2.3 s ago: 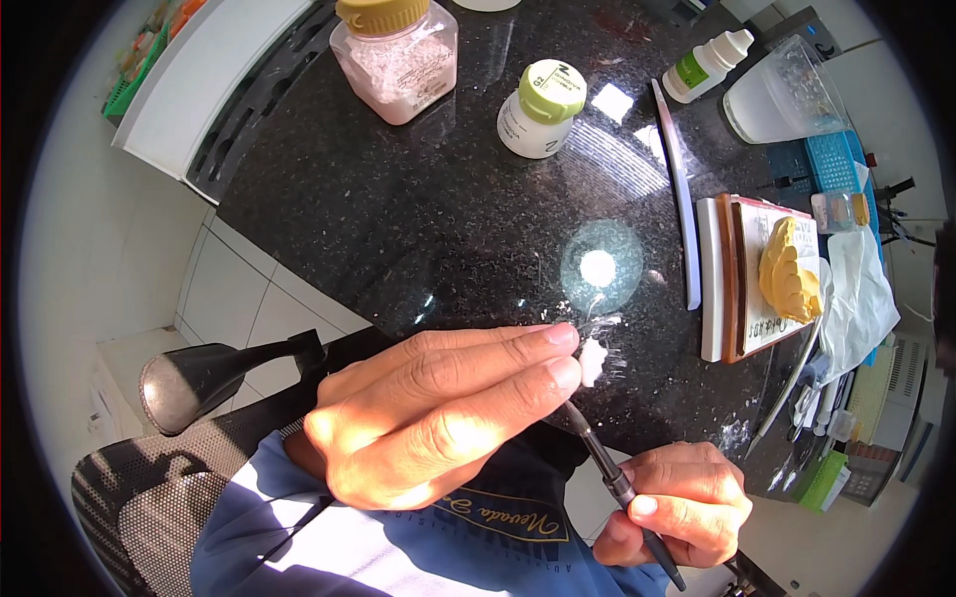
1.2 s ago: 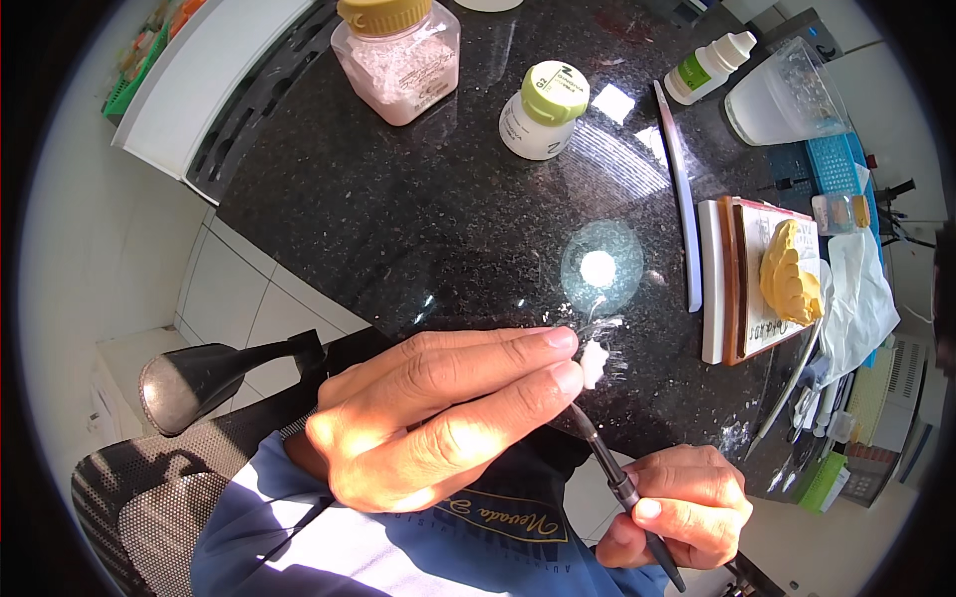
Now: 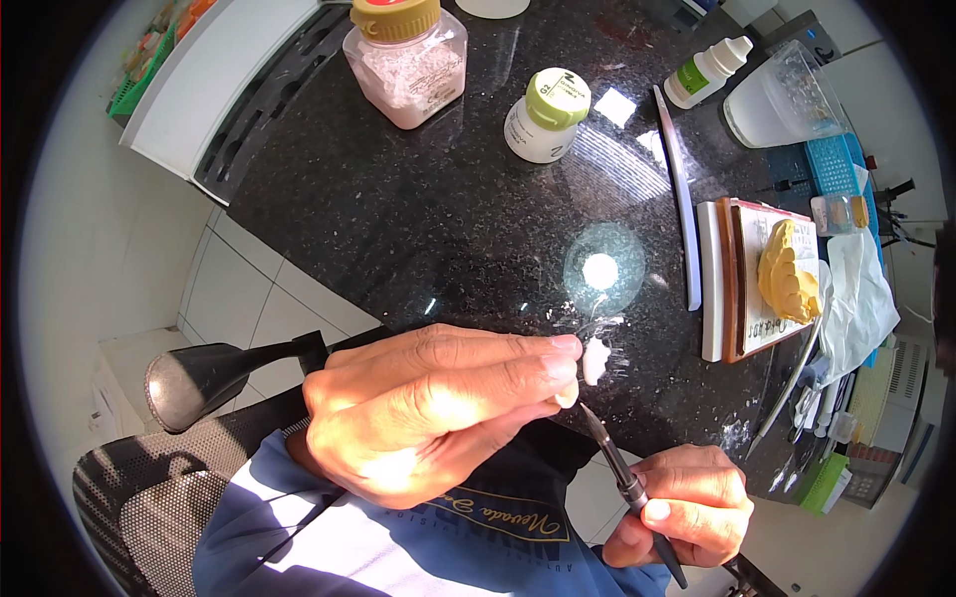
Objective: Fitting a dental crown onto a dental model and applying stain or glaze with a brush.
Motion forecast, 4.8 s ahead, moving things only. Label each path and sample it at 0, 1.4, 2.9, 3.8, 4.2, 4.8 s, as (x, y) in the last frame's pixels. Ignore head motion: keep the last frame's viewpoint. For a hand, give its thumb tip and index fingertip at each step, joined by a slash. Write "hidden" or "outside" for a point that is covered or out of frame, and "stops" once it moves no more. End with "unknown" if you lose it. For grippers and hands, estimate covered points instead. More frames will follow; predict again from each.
black-handled brush: (632, 487) (634, 490) (675, 512) (909, 387) (874, 452) (846, 466)
small ivory dental crown: (568, 397) (575, 400) (521, 379) (762, 445) (760, 457) (757, 474)
white paper tissue: (856, 300) (856, 300) (856, 300) (864, 310) (829, 394) (817, 395)
left hand: (531, 386)/(552, 364) (532, 392)/(561, 367) (511, 385)/(523, 352) (760, 447)/(767, 418) (754, 444)/(768, 436) (756, 465)/(761, 461)
right hand: (610, 520)/(654, 502) (616, 518)/(663, 500) (635, 554)/(701, 529) (911, 337)/(902, 341) (862, 439)/(844, 408) (824, 475)/(798, 464)

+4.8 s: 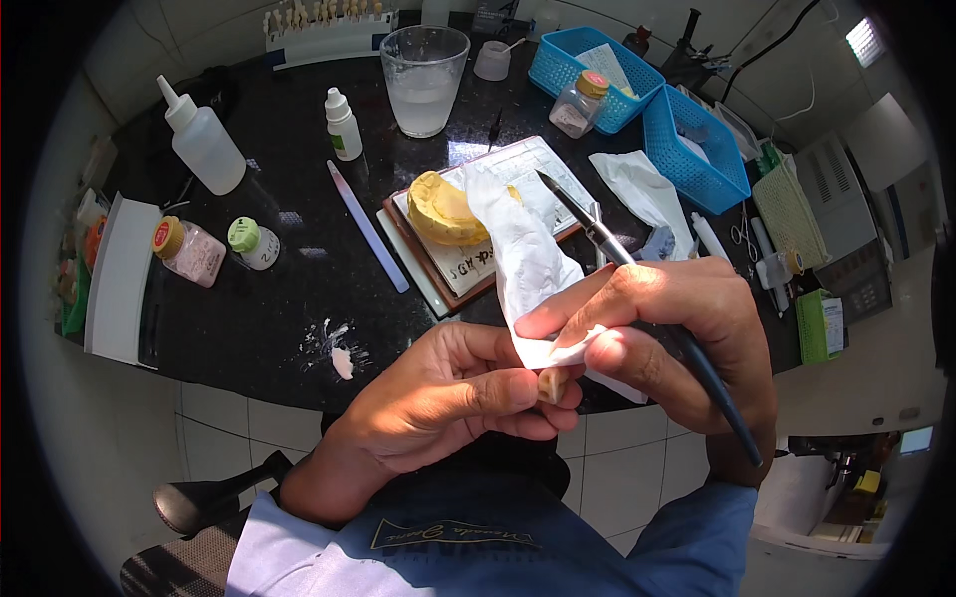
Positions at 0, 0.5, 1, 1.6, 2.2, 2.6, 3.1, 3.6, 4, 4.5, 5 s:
black-handled brush: (660, 313) (724, 261) (832, 159) hidden hidden hidden hidden hidden hidden hidden hidden
small ivory dental crown: (551, 385) (560, 387) (333, 328) (366, 327) (423, 355) (503, 284) (595, 142) (582, 176) (548, 205) (531, 220) (530, 227)
yellow dental model: (445, 213) (445, 213) (445, 213) (445, 213) (445, 213) (445, 213) (445, 213) (466, 198) (479, 211) (479, 217) (475, 219)
white paper tissue: (538, 278) (598, 274) (612, 328) stops
left hand: (515, 377)/(564, 371) (534, 381)/(573, 368) (317, 338)/(328, 299) (350, 344)/(370, 301) (420, 370)/(436, 329) (393, 345)/(354, 213) (455, 247)/(427, 129) (475, 226)/(478, 141) (473, 213)/(474, 172) (461, 195)/(472, 187) (460, 184)/(474, 197)
right hand: (595, 344)/(583, 351) (669, 230)/(638, 268) (792, 136)/(761, 129) (632, 210)/(635, 209) (443, 351)/(451, 310) (511, 279)/(519, 238) (617, 137)/(587, 113) (596, 170)/(576, 152) (560, 198)/(549, 181) (544, 214)/(528, 196) (542, 223)/(531, 201)

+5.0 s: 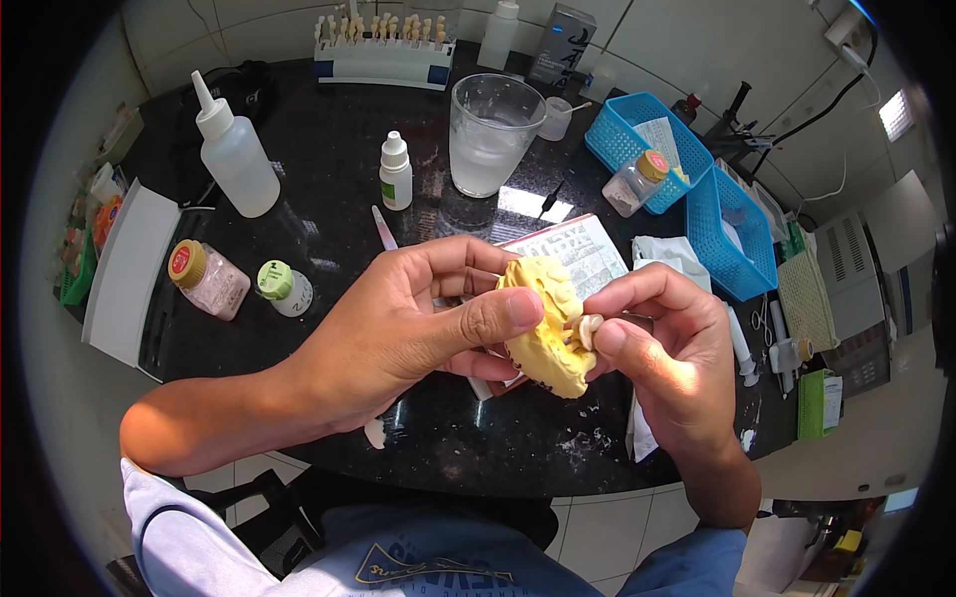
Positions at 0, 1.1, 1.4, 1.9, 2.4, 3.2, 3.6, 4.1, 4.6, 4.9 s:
small ivory dental crown: (590, 331) (592, 338) (593, 337) (594, 337) (594, 338) (586, 341) (586, 341) (581, 344) (570, 322) (576, 323)

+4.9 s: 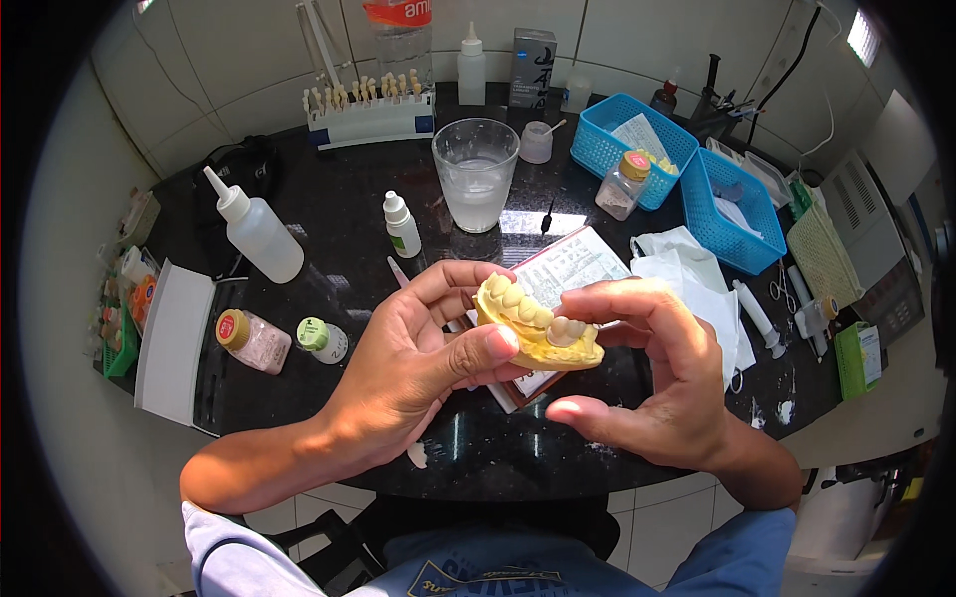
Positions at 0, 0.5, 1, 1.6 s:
small ivory dental crown: (566, 331) (570, 341) (565, 346) (564, 358)
yellow dental model: (536, 328) (542, 346) stops
left hand: (513, 333)/(508, 281) (516, 347)/(511, 306) (514, 347)/(519, 299) (519, 351)/(528, 285)
right hand: (561, 397)/(572, 309) (567, 394)/(571, 321) (563, 393)/(573, 312) (567, 403)/(575, 335)

